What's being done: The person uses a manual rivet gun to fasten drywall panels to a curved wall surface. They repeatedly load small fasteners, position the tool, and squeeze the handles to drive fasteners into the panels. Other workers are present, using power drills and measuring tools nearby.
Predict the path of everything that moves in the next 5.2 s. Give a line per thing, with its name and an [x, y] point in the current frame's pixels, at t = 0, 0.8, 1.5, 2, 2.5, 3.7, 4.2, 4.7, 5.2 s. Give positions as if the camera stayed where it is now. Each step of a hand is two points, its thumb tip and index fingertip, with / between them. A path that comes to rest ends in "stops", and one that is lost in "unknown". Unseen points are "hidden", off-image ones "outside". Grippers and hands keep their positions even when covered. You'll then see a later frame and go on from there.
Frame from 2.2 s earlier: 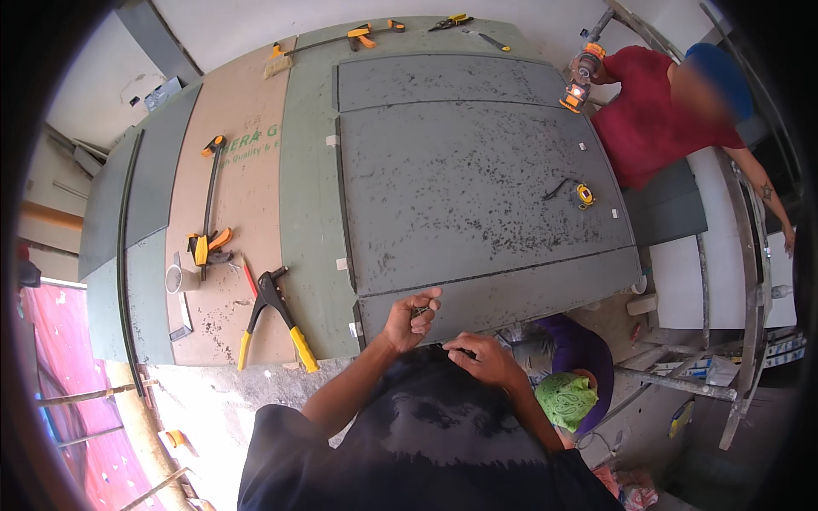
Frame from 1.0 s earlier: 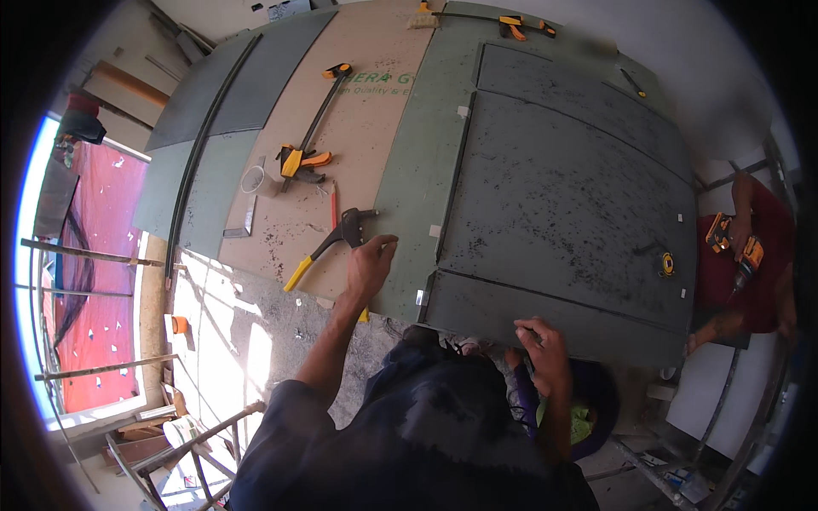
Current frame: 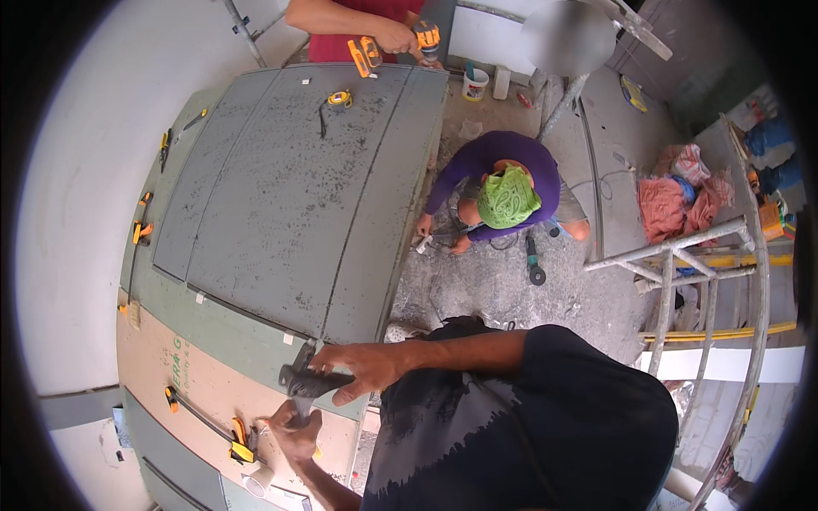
black rivet gun with yellow handles: [307, 387] [558, 312] [569, 308] [541, 295] [493, 272] [626, 164] [573, 134] [534, 72] [506, 66]
small metal angle bracket: hidden hidden hidden hidden hidden [511, 39] [511, 39] [462, 41] [438, 62]
small silver rivet: hidden hidden [486, 307] [468, 268] [468, 233] [603, 137] [536, 121] [501, 61] [476, 62]
left hand: [314, 413]/[306, 418] [492, 331]/[500, 335] [479, 301]/[491, 297] [454, 268]/[467, 262] [456, 209]/[468, 224] [601, 127]/[606, 139] [532, 115]/[543, 119] [458, 76]/[452, 81] [435, 88]/[424, 86]
right hand: [338, 405]/[313, 366] [565, 335]/[559, 289] [568, 325]/[552, 297] [543, 315]/[522, 283] [499, 293]/[471, 259] [635, 164]/[608, 156] [586, 134]/[558, 136] [535, 77]/[524, 79] [510, 67]/[503, 69]

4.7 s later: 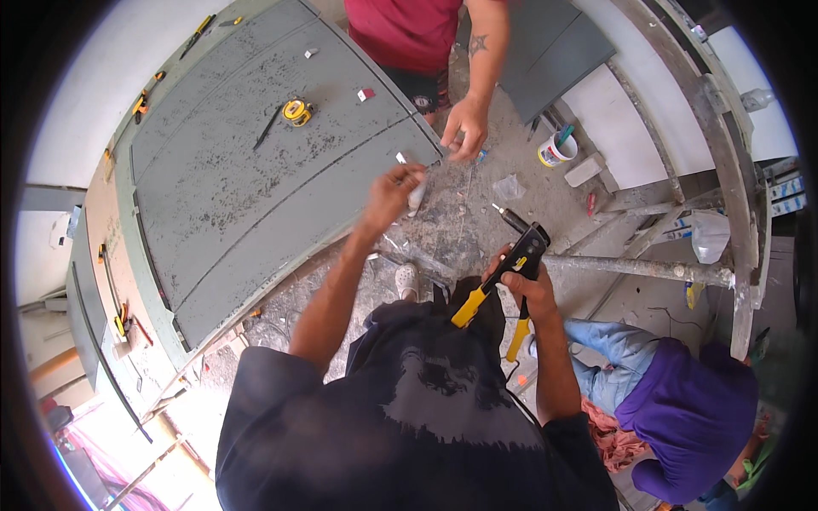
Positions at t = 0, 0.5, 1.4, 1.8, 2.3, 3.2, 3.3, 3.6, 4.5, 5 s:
black rivet gun with yellow handles: [520, 263] [532, 200] [479, 174] [463, 165] [465, 155] [463, 144] [463, 144] [468, 148] [468, 146] [466, 141]
small metal angle bracket: [403, 158] [414, 142] [436, 123] [428, 122] [431, 129] [422, 123] stops
small silver rivet: [496, 207] [493, 167] [447, 141] hidden hidden hidden hidden hidden hidden hidden
left hand: [426, 178]/[426, 173] [412, 160]/[406, 146] [430, 141]/[435, 136] [429, 138]/[434, 136] [431, 138]/[433, 139] [433, 129]/[437, 138] [453, 165]/[455, 180] [498, 191]/[500, 213] [513, 194]/[515, 214] [508, 193]/[520, 201]
right hand: [506, 275]/[500, 256] [525, 212]/[522, 203] [470, 181]/[475, 175] [455, 172]/[459, 165] [454, 162]/[463, 164] [445, 149]/[470, 160] [445, 147]/[468, 159] [446, 152]/[470, 159] [463, 170]/[471, 173] [453, 158]/[469, 163]

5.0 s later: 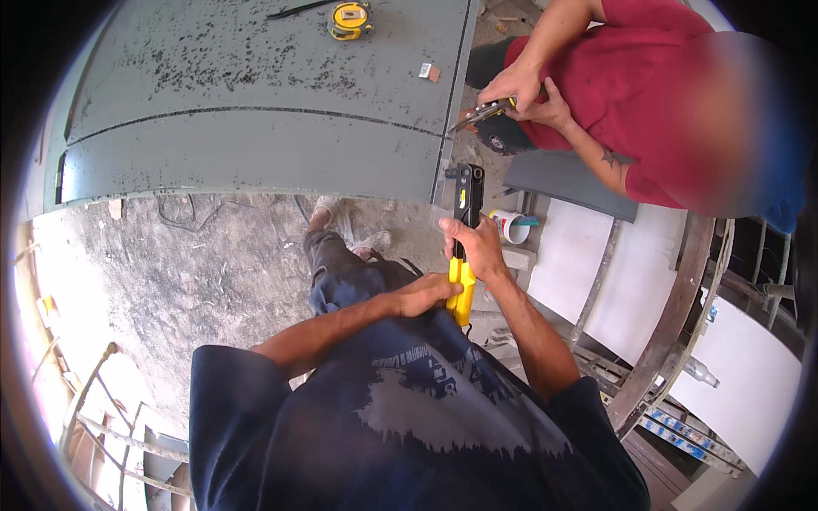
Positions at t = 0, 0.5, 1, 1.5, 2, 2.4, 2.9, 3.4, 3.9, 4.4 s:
black rivet gun with yellow handles: [467, 211] [468, 222] [469, 216] [470, 218] [474, 216] [466, 219] [468, 219] [469, 215] [473, 233] [487, 308]
left hand: [457, 290]/[460, 298] [449, 297]/[448, 298] [456, 309]/[462, 304] [460, 284]/[446, 303] [446, 304]/[452, 302] [446, 304]/[447, 301] [463, 287]/[453, 295] [447, 307]/[448, 302] [447, 316]/[450, 309] [364, 241]/[366, 242]
right hand: [441, 221]/[450, 234] [482, 242]/[483, 243] [445, 242]/[443, 237] [490, 228]/[488, 243] [460, 258]/[454, 243] [441, 255]/[452, 245] [481, 245]/[480, 253] [450, 254]/[452, 246] [446, 255]/[458, 256] [477, 320]/[478, 319]

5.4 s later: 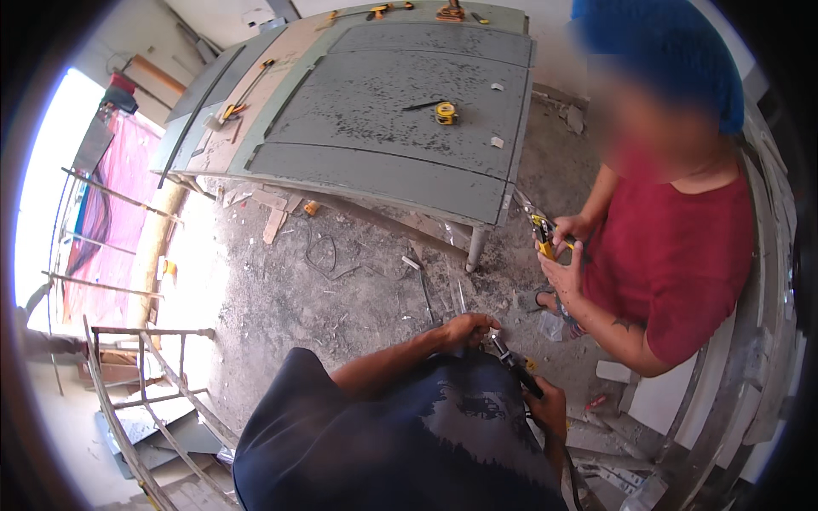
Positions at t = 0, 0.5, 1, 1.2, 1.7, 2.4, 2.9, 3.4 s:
black rivet gun with yellow handles: [521, 373] [380, 391] [328, 360] [323, 324] [334, 251] [323, 187] [335, 189] [342, 203]
small silver rivet: hidden hidden [278, 347] [263, 296] [297, 217] [296, 138] [312, 133] [328, 157]
left hand: [492, 325]/[498, 327] [332, 365]/[340, 359] [266, 337]/[277, 337] [257, 305]/[268, 303] [283, 211]/[294, 211] [296, 135]/[304, 142] [311, 132]/[319, 139] [327, 143]/[342, 150]
right hand: [526, 395]/[530, 378] [395, 408]/[395, 387] [343, 378]/[343, 356] [337, 345]/[337, 324] [331, 273]/[337, 265] [311, 204]/[319, 203] [319, 207]/[328, 204] [326, 220]/[334, 219]

